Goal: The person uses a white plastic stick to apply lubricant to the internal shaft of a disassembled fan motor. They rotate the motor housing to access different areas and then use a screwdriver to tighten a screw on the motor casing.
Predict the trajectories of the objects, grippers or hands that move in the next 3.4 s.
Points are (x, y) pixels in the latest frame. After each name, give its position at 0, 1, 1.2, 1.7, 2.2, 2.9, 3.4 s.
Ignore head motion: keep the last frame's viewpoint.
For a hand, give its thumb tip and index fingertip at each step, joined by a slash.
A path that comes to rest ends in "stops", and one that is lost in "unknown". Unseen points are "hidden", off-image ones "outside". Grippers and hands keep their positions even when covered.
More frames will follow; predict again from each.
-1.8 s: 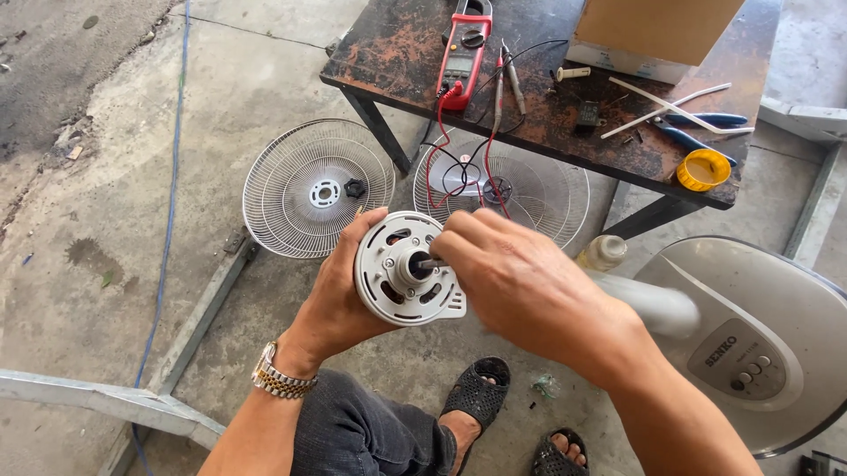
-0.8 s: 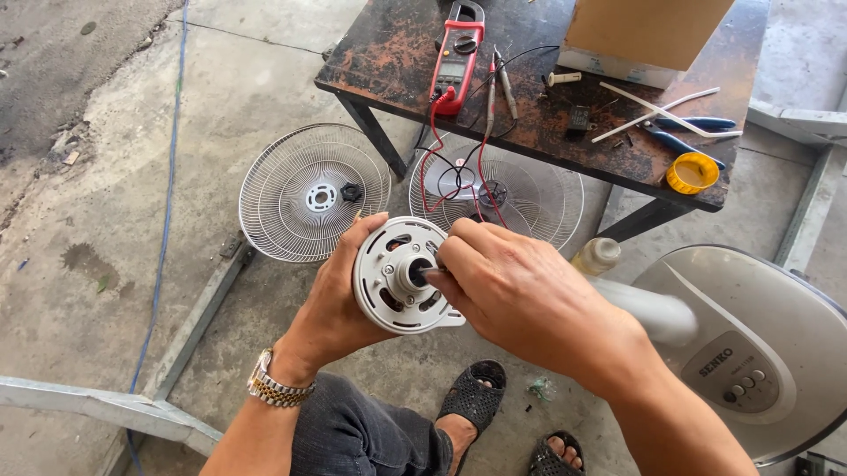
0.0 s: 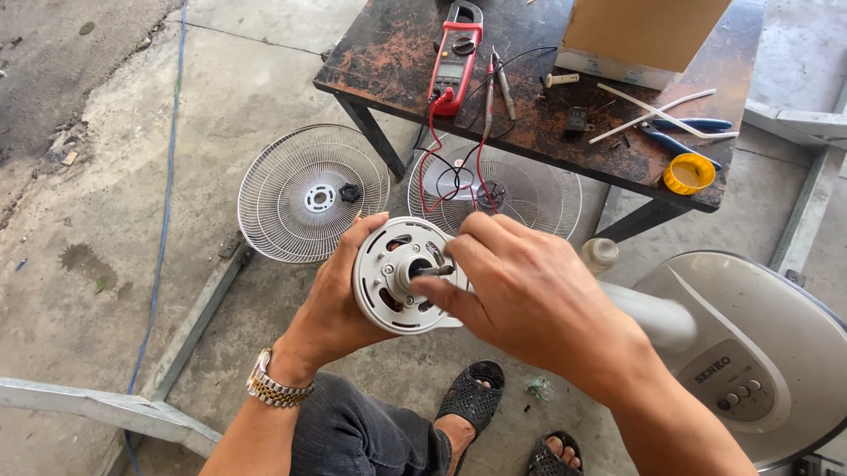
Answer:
white pedestal fan with exposed motor: (405, 275) (423, 285) (414, 296) (394, 282) (385, 270) (392, 275) (395, 260)
left hand: (418, 324)/(379, 217) (431, 332)/(396, 223) (418, 345)/(380, 237) (397, 324)/(360, 237) (363, 270)/(358, 228) (365, 247)/(372, 232) (366, 254)/(365, 214)
right hand: (418, 288)/(473, 277) (466, 319)/(455, 264) (472, 317)/(440, 301) (404, 284)/(456, 294) (752, 76)/(745, 59) (728, 137)/(726, 123) (720, 108)/(713, 151)

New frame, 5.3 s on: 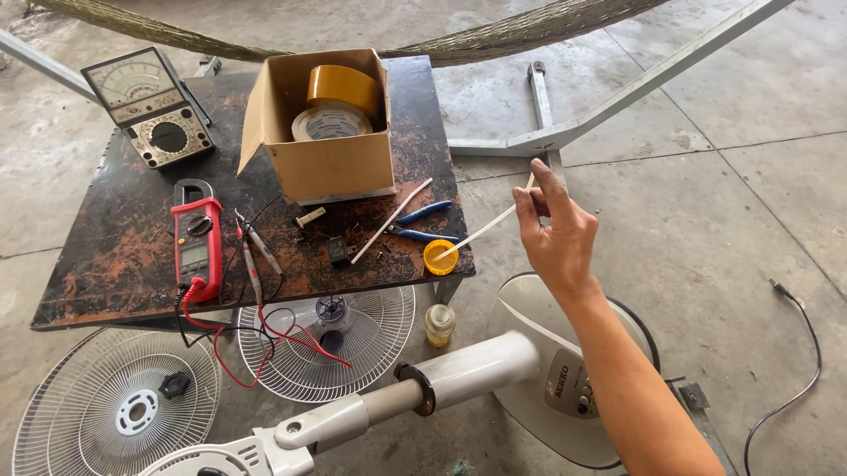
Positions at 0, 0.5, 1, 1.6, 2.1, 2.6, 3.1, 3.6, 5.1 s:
bent white plastic stick: (490, 225) (491, 232) (484, 234) (250, 382) (210, 441) outside outside outside outside
right hand: (519, 190)/(533, 163) (522, 199)/(540, 173) (522, 203)/(550, 181) (302, 304)/(314, 255) (274, 351)/(284, 308) (242, 392)/(250, 365) (218, 474)/(180, 467) outside outside

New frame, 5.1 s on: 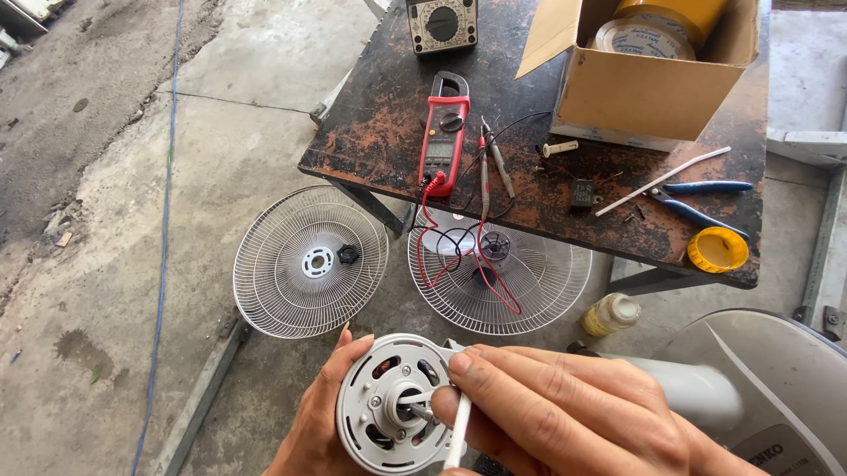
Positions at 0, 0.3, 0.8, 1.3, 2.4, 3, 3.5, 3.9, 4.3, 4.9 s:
white pedestal fan with exposed motor: (398, 403) (399, 403) (399, 403) (399, 403) hidden hidden hidden hidden (413, 407) (433, 456)
bent white plastic stick: (443, 395) (445, 393) (445, 389) (448, 386) outside outside (837, 241) (835, 256) (802, 339) outside
right hand: (451, 418)/(458, 363) (453, 415)/(458, 366) (460, 450)/(463, 363) (460, 459)/(464, 374) outside outside outside outside outside outside

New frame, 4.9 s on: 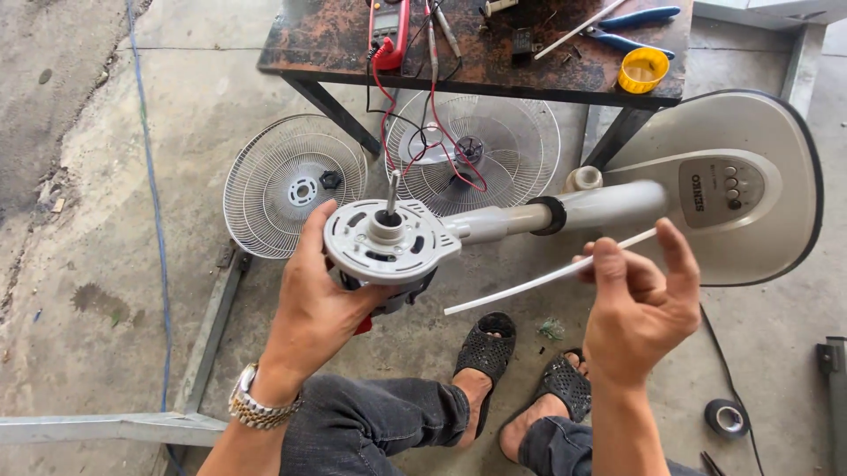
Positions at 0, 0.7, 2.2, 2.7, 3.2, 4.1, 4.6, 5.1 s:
white pedestal fan with exposed motor: (386, 242) (425, 229) (425, 229) (416, 231) (414, 230) (463, 209) (473, 192) (504, 163)
bent white plastic stick: (552, 275) (576, 293) (556, 287) (561, 297) (590, 328) (591, 395) outside (452, 425)
left hand: (405, 284)/(342, 202) (454, 263)/(376, 180) (456, 257)/(382, 201) (451, 261)/(377, 214) (447, 258)/(373, 209) (507, 228)/(417, 194) (524, 220)/(425, 179) (537, 195)/(451, 150)
right hand: (606, 245)/(665, 220) (636, 276)/(703, 268) (591, 285)/(642, 290) (603, 296)/(656, 313) (651, 343)/(721, 368) (694, 426)/outside (539, 459)/outside (508, 427)/outside

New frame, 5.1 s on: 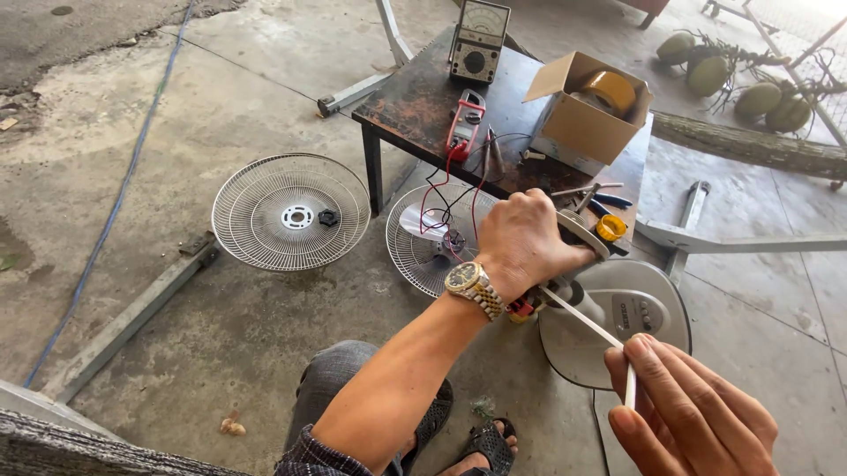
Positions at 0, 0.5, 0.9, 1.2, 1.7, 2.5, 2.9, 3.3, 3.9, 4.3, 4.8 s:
white pedestal fan with exposed motor: (580, 234) (582, 231) (577, 230) (572, 231) (566, 230) (566, 235) (560, 235) stops
bent white plastic stick: (598, 329) (588, 313) (577, 340) (575, 345) (587, 354) (583, 332) (579, 330) (567, 330) (563, 332) (567, 333) (573, 337)
left hand: (601, 255)/(540, 218) (602, 249)/(547, 217) (595, 251)/(541, 217) (591, 253)/(534, 215) (593, 252)/(529, 216) (593, 254)/(527, 221) (586, 254)/(520, 219) stops
right hand: (603, 355)/(616, 398) (592, 337)/(585, 374) (586, 426)/(599, 365) (585, 422)/(599, 372) (605, 416)/(618, 389) (591, 409)/(601, 365) (590, 412)/(602, 356) (563, 418)/(563, 396) (563, 409)/(558, 397) (568, 408)/(566, 388) (573, 402)/(573, 388)

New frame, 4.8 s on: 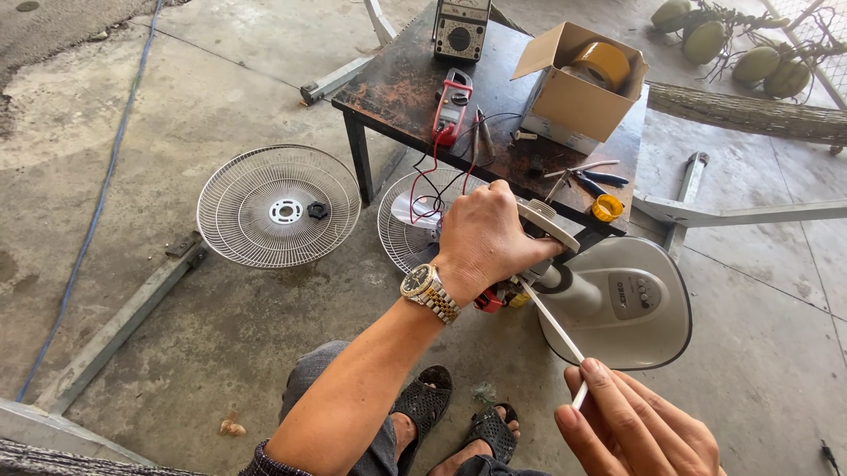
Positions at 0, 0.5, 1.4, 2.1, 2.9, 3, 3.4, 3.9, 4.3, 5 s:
white pedestal fan with exposed motor: (545, 225) (545, 224) (550, 225) (507, 234) (511, 218) (506, 223) (500, 242) (545, 250) (543, 255) (517, 247)
bent white plastic stick: (565, 337) (566, 338) (591, 362) (655, 198) (597, 175) (602, 166) (612, 165) stops
left hand: (574, 247)/(505, 210) (575, 247)/(503, 209) (585, 245)/(512, 213) (517, 262)/(479, 187) (520, 246)/(485, 173) (513, 253)/(480, 176) (509, 280)/(478, 194) (525, 293)/(535, 210) (534, 292)/(550, 206) (513, 286)/(524, 202)
right hand: (567, 405)/(567, 392) (568, 410)/(568, 392) (629, 435)/(641, 405) (707, 197)/(736, 191) (639, 160)/(656, 158) (638, 162)/(652, 156) (564, 196)/(544, 178) (590, 239)/(582, 237) (568, 235)/(612, 258) (534, 243)/(576, 271)

